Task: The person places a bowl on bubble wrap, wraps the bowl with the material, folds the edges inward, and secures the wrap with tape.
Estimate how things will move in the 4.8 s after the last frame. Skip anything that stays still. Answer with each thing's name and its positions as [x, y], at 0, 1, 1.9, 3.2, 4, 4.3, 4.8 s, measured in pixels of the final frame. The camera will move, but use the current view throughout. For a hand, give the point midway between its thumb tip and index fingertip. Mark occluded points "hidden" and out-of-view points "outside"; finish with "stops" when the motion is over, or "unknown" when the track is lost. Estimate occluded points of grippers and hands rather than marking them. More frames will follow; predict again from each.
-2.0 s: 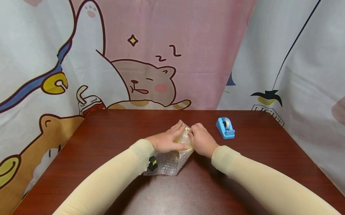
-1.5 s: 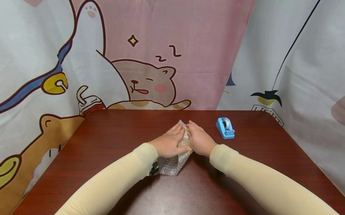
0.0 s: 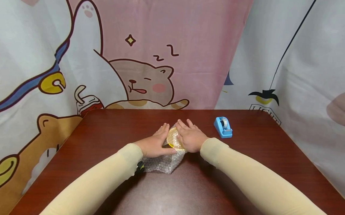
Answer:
bubble wrap sheet: [168, 156] [165, 152] [164, 151] [163, 150] [164, 149] stops
left hand: [176, 137] [154, 151] [151, 152] [147, 152] [150, 145] [151, 143] [155, 138]

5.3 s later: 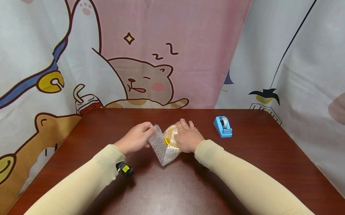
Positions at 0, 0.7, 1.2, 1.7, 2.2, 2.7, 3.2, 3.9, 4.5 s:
bubble wrap sheet: [168, 146] [170, 145] [171, 145] [172, 144] [174, 144] [178, 141] [179, 140] stops
left hand: [159, 132] [165, 130] [166, 131] [172, 140] [177, 139] unknown
right hand: [180, 129] [180, 129] [180, 129] [179, 134] [185, 135] [187, 126] [187, 127] stops

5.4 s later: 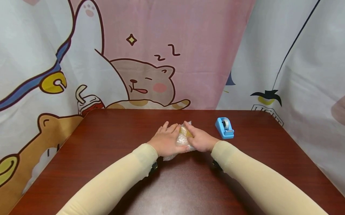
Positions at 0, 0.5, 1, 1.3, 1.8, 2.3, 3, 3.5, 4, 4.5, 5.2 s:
right hand: [188, 130] [189, 130] [196, 128] [202, 126] [216, 122] [226, 122] [235, 123] [233, 128] stops

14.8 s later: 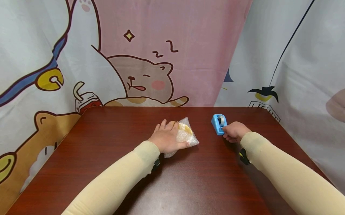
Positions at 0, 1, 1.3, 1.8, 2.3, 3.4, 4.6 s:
piece of clear tape: hidden [224, 129] [222, 134] [220, 138] [215, 140] [195, 132] [184, 126]
right hand: [228, 134] [229, 134] [228, 138] [226, 141] [221, 142] [204, 136] [194, 135]

